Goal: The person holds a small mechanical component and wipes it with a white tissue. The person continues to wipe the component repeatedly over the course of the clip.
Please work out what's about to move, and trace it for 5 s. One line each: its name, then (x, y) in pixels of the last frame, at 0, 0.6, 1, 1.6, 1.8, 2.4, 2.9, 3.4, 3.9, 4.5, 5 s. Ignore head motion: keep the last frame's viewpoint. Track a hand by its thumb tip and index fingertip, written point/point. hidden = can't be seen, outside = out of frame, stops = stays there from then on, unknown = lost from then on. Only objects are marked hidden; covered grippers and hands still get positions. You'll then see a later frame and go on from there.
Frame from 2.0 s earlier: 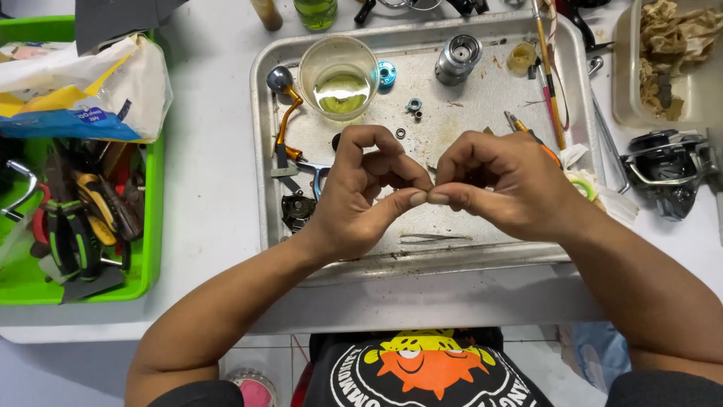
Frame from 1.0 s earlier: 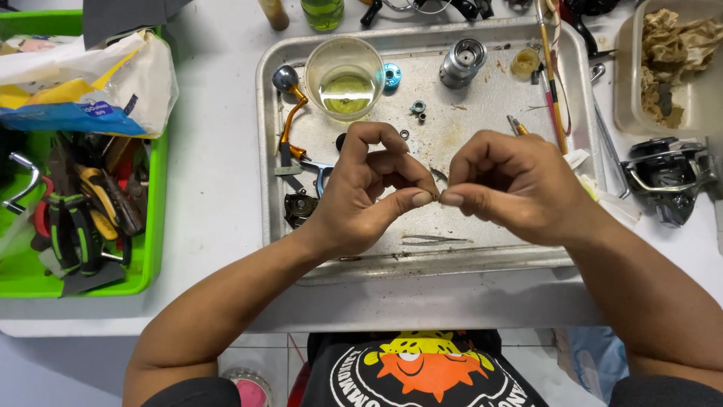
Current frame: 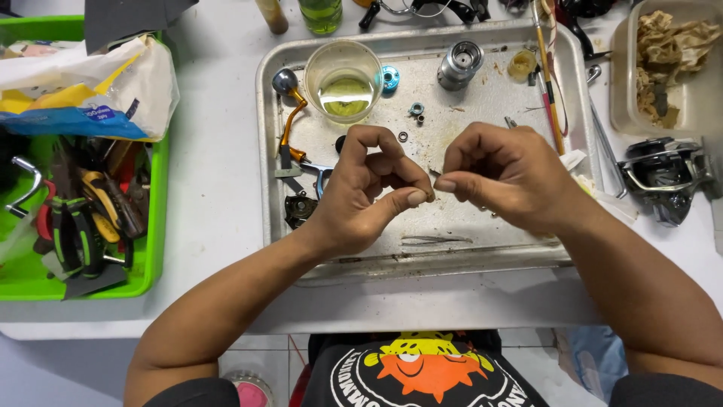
tiny metal reel component: (428, 197) (429, 192) (426, 191) (424, 192) (425, 193) (424, 191) (421, 190) (419, 194) (426, 188) (432, 185) (424, 183)
small dark-stained wiping scrap: (437, 180) (438, 187) (429, 189) (427, 190) (430, 196) (435, 174) (425, 186) (436, 174) (430, 184) (434, 181) (445, 177)
left hand: (421, 194)/(399, 155) (420, 188)/(400, 153) (419, 189)/(399, 155) (417, 188)/(396, 158) (414, 187)/(396, 157) (415, 185)/(398, 157) (413, 183)/(396, 158) (412, 185)/(398, 158) (416, 185)/(400, 154) (425, 187)/(424, 167) (419, 186)/(419, 192)
right hand: (438, 184)/(446, 177) (439, 189)/(445, 182) (428, 191)/(435, 184) (427, 192)/(435, 185) (432, 200)/(440, 190) (436, 176)/(441, 168) (424, 187)/(429, 179) (438, 176)/(442, 167) (432, 186)/(436, 174) (436, 178)/(438, 179) (451, 185)/(455, 173)

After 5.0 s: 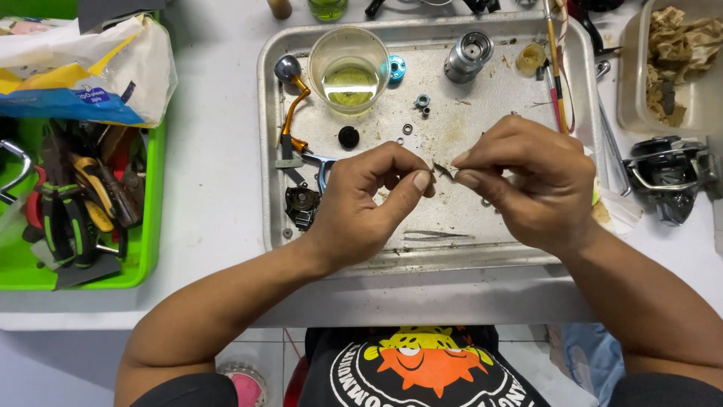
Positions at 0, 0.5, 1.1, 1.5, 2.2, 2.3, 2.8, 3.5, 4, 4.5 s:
tiny metal reel component: (432, 176) (433, 182) (434, 185) (433, 186) (436, 189) (436, 189) (439, 191) (439, 193) stops
small dark-stained wiping scrap: (453, 171) (436, 180) (436, 186) (436, 187) (438, 188) (438, 188) (441, 189) (441, 194) stops
left hand: (427, 179)/(427, 186) (429, 186)/(428, 195) (426, 186)/(428, 188) (426, 187)/(429, 192) (428, 194)/(431, 192) (429, 193)/(434, 194) (432, 196)/(438, 196) stops
right hand: (459, 179)/(464, 167) (439, 188)/(450, 178) (436, 194)/(445, 189) (437, 193)/(444, 186) (437, 195)/(447, 192) (440, 193)/(446, 190) (442, 193)/(451, 194) (440, 199)/(451, 200) stops

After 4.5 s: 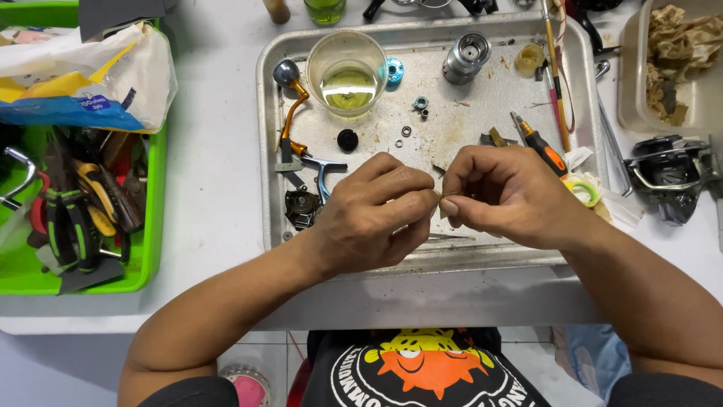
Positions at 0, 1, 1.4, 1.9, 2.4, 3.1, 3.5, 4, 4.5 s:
tiny metal reel component: (439, 200) (437, 200) (438, 199) (436, 199) (435, 196) (429, 189) stops
small dark-stained wiping scrap: (442, 200) (440, 201) (440, 198) (438, 198) (437, 196) (433, 188) (432, 187) (431, 177) (430, 173)
left hand: (433, 199)/(433, 204) (431, 200)/(433, 199) (430, 201)/(434, 203) (431, 199)/(430, 203) (429, 194)/(425, 203) (423, 187)/(416, 198) (420, 184)/(411, 200) (425, 189)/(414, 203) (424, 190)/(416, 203)
right hand: (442, 205)/(452, 206) (438, 209)/(447, 208) (440, 206)/(452, 203) (439, 205)/(452, 202) (437, 203)/(451, 202) (434, 196)/(446, 196) (432, 195)/(445, 195) (430, 184)/(441, 187) (429, 180)/(440, 180)

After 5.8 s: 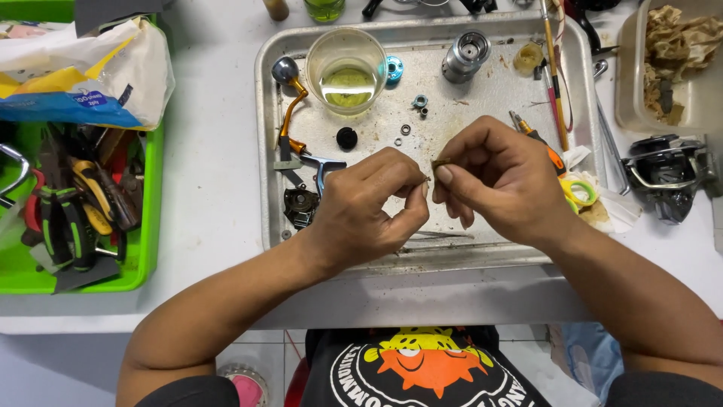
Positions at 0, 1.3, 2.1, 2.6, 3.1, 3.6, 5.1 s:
right hand: (441, 174)/(441, 165) (431, 166)/(432, 163) (440, 158)/(443, 153) (437, 164)/(436, 160) (435, 172)/(438, 165) (441, 160)/(441, 158) (431, 166)/(431, 164)

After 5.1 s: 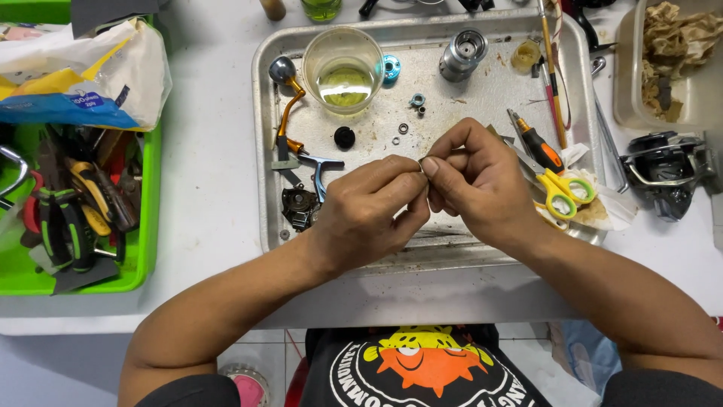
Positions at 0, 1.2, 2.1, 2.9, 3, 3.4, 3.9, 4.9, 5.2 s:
small dark-stained wiping scrap: (424, 161) (432, 165) (423, 165) (440, 157) (433, 168) (425, 156) (438, 162) (425, 165) (424, 166)
right hand: (428, 164)/(428, 162) (437, 166)/(438, 161) (431, 163)/(430, 160) (445, 159)/(444, 154) (437, 169)/(438, 164) (430, 162)/(428, 158) (441, 159)/(444, 157) (431, 166)/(430, 160) (431, 167)/(428, 161)

